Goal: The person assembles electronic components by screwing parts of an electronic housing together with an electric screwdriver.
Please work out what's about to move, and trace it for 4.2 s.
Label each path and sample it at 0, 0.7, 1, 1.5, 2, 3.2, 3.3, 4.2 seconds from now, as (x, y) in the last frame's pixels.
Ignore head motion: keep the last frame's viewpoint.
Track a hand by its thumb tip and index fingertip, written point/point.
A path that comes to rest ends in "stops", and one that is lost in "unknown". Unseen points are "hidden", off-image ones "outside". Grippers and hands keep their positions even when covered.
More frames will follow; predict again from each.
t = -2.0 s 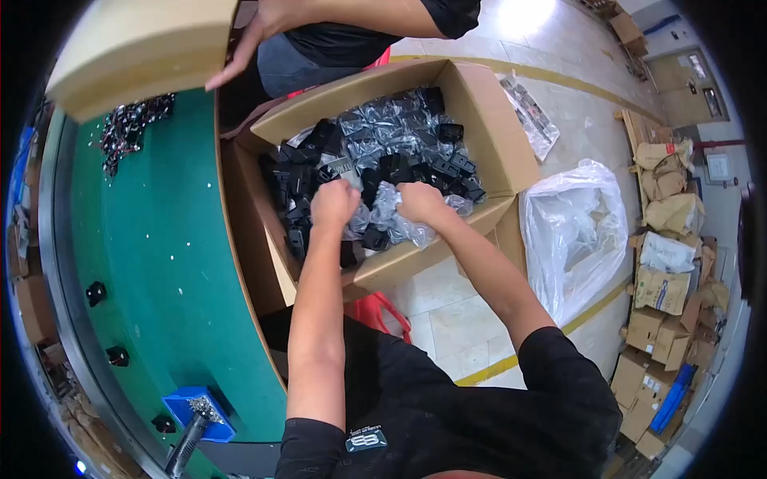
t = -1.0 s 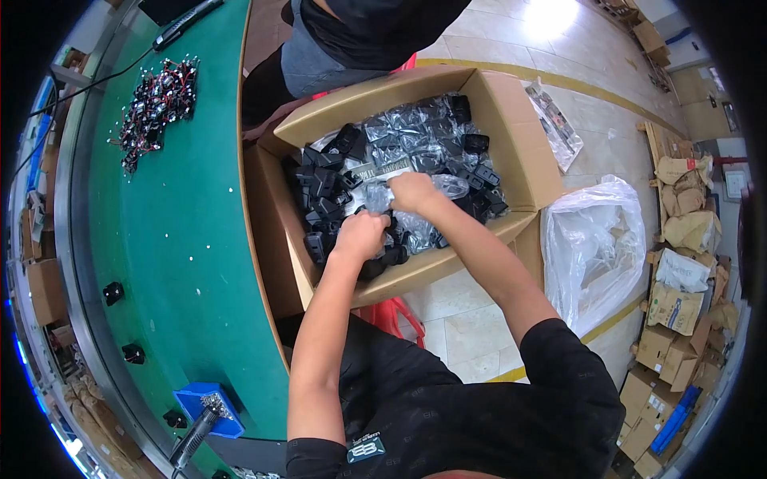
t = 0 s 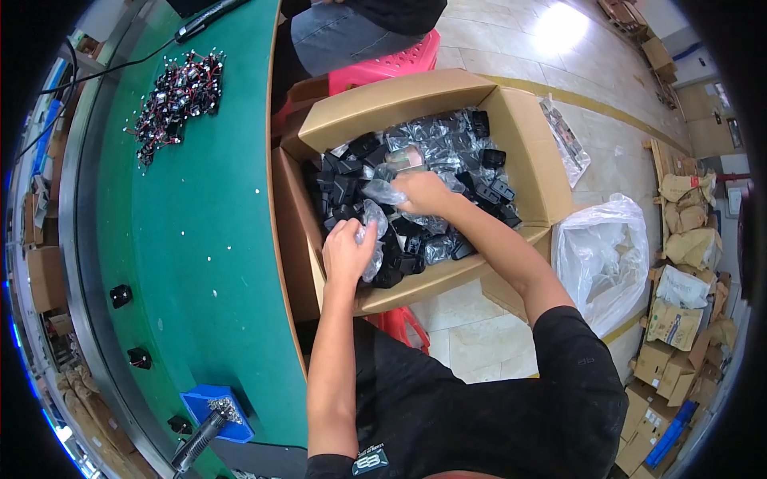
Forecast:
crumpled clear plastic bags: (388, 192) (402, 160) (427, 166) (418, 389) (369, 409) (376, 423) (389, 425) hidden
left hand: (372, 228)/(359, 234) (401, 331)/(407, 319) (388, 318)/(385, 321) (427, 405)/(383, 331) (341, 420)/(340, 387) (342, 413)/(316, 396) (389, 436)/(350, 389) (376, 430)/(367, 418)
right hand: (401, 204)/(401, 194) (398, 159)/(401, 143) (433, 167)/(431, 149) (402, 392)/(372, 397) (406, 435)/(370, 378) (342, 440)/(309, 407) (388, 436)/(359, 380) (496, 218)/(494, 209)

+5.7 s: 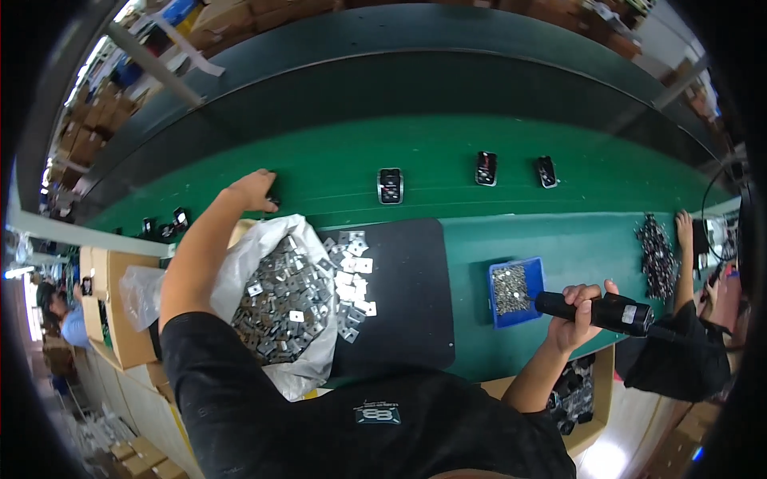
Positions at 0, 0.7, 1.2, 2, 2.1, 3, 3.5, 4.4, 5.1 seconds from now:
black electric screwdriver: (597, 311) (590, 299) (597, 299) (589, 298) (588, 297) (585, 320) (564, 343) (533, 344) (508, 330)
black electronic housing: (271, 196) (439, 308) (435, 301) stops
small square metal plate: hidden hidden hidden hidden (372, 303) (430, 295) stops
left hand: (270, 207)/(275, 171) (441, 310)/(442, 296) (335, 293)/(331, 286) (311, 303)/(309, 299) (362, 311)/(358, 307) (427, 305)/(429, 277) (462, 334)/(463, 322) (441, 332)/(445, 323) (429, 331)/(422, 278)
right hand: (584, 302)/(609, 276) (585, 290)/(603, 264) (596, 292)/(612, 267) (575, 293)/(598, 267) (575, 294)/(598, 267) (574, 332)/(600, 297) (561, 373)/(592, 332) (533, 370)/(562, 330) (483, 340)/(519, 313)

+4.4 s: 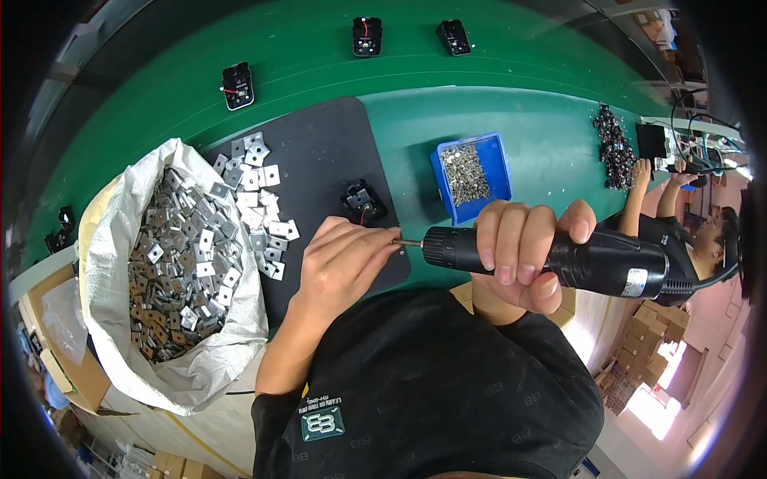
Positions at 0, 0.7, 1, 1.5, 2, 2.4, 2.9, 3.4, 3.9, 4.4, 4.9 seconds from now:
black electric screwdriver: (551, 257) (506, 237) (480, 222) (464, 215) (551, 223) (577, 172) (548, 161) (574, 188) (576, 201) stops
black electronic housing: (363, 202) (363, 202) (363, 209) (355, 212) (349, 170) (281, 68) stops
black electronic housing: (237, 85) (237, 85) (237, 85) (237, 85) (237, 85) (229, 90) (223, 94) (355, 211) (350, 211) stops
small square metal plate: (361, 200) (361, 200) (364, 199) (358, 197) (346, 167) (278, 66) stops
small square metal plate: hidden hidden hidden hidden hidden hidden hidden hidden (276, 235) (331, 218) (347, 209)
left hand: (388, 244)/(390, 232) (370, 244)/(345, 178) (371, 231)/(359, 178) (368, 229)/(362, 178) (355, 192)/(342, 139) (266, 98)/(243, 46) (236, 106)/(213, 75) (361, 225)/(326, 183) (279, 241)/(272, 233) (332, 226)/(328, 216) (345, 217)/(339, 207)
right hand: (549, 293)/(583, 231) (459, 253)/(508, 207) (418, 222)/(459, 187) (403, 218)/(439, 195) (517, 237)/(573, 149) (556, 154)/(579, 128) (520, 143)/(548, 126) (560, 172)/(586, 149) (562, 185)/(589, 157) (561, 189)/(592, 161) (553, 195)/(584, 157)

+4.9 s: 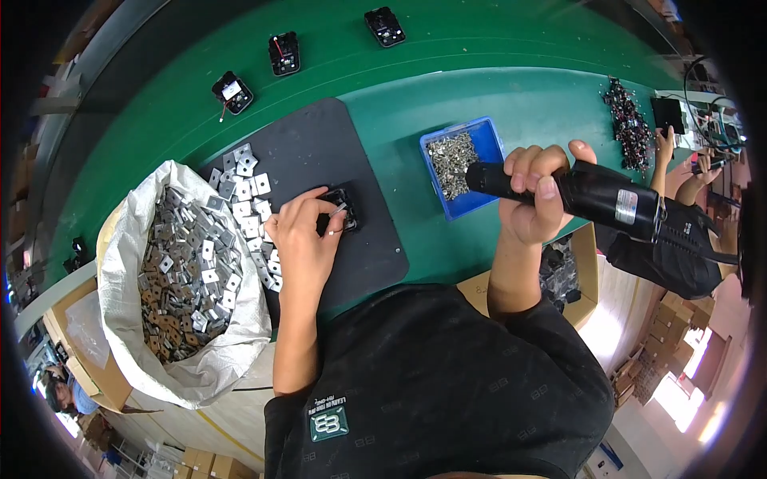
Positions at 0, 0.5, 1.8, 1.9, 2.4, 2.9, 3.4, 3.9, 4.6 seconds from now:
black electric screwdriver: (569, 192) (558, 230) (532, 268) (522, 265) (465, 238) (460, 220) (446, 222) (617, 245) (554, 143)
black electronic housing: (338, 211) (350, 231) (346, 218) (346, 218) (361, 226) (362, 223) (357, 222) (346, 147) (348, 70)
black electronic housing: (284, 54) (284, 54) (284, 54) (284, 54) (284, 54) (284, 54) (284, 54) (284, 54) (237, 76)
small square metal plate: (339, 210) (349, 226) hidden hidden (357, 219) (358, 217) (355, 216) (341, 140) (344, 69)
left hand: (339, 217)/(330, 209) (343, 230)/(340, 203) (383, 253)/(381, 244) (374, 253)/(374, 236) (372, 247)/(348, 195) (372, 244)/(353, 194) (369, 244)/(354, 194) (355, 170)/(333, 117) (243, 89)/(216, 79)
right hand: (543, 184)/(579, 137) (556, 253)/(586, 177) (533, 304)/(575, 245) (518, 300)/(551, 244) (413, 253)/(440, 212) (405, 232)/(433, 192) (387, 237)/(411, 207) (602, 304)/(686, 187) (510, 131)/(542, 102)

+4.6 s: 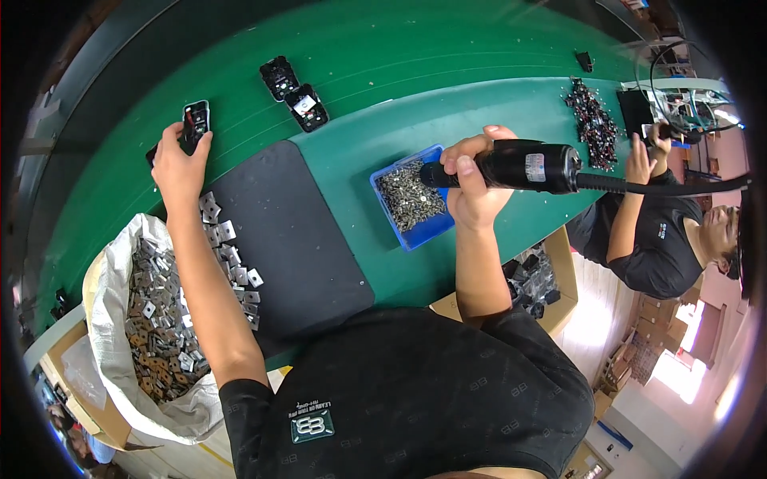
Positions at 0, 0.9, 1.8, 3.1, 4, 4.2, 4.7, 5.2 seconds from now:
black electric screwdriver: (506, 166) (523, 211) (515, 218) (519, 223) (524, 239) (529, 264) (554, 311) (557, 280)
black electronic housing: (194, 125) (285, 237) (297, 247) stops
left hand: (202, 133)/(176, 124) (283, 248)/(279, 239) (284, 284)/(268, 268) (293, 256)/(284, 252) (293, 252)/(284, 225) (325, 265)/(316, 238) (414, 241)/(412, 228) (400, 237)/(384, 233)
right hand: (459, 160)/(492, 125) (501, 211)/(532, 160) (493, 220)/(519, 165) (490, 226)/(519, 175) (494, 248)/(527, 186) (514, 285)/(547, 218) (534, 333)/(584, 281) (531, 289)/(575, 231)

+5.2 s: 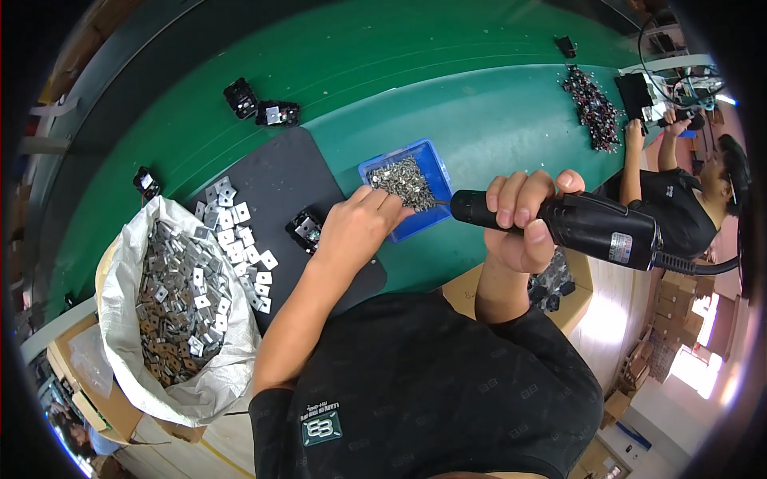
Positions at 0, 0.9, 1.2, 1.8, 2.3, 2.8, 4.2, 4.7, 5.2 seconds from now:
black electric screwdriver: (557, 222) (489, 278) (461, 268) (444, 257) (436, 265) (407, 244) (380, 222) (528, 189) (502, 173)
black electronic housing: (307, 231) (307, 231) (307, 231) (307, 231) (307, 231) (307, 231) (310, 225) (288, 84) (292, 78)
black electronic housing: (241, 98) (241, 98) (241, 98) (241, 98) (241, 98) (241, 98) (241, 98) (241, 98) (193, 126)
small square metal plate: (306, 228) (306, 228) (306, 228) (306, 228) (306, 228) (306, 228) (307, 220) (286, 82) (289, 76)
left hand: (407, 214)/(391, 210) (375, 266)/(359, 254) (365, 274)/(353, 254) (353, 256)/(352, 242) (352, 263)/(351, 245) (333, 269)/(285, 219) (333, 245)/(305, 202) (308, 102)/(277, 67) (200, 131)/(166, 135)
right hand: (533, 234)/(567, 172) (489, 314)/(524, 250) (467, 308)/(495, 250) (450, 296)/(476, 235) (438, 304)/(457, 250) (388, 275)/(406, 216) (337, 249)/(338, 196) (493, 186)/(531, 137) (456, 171)/(489, 128)

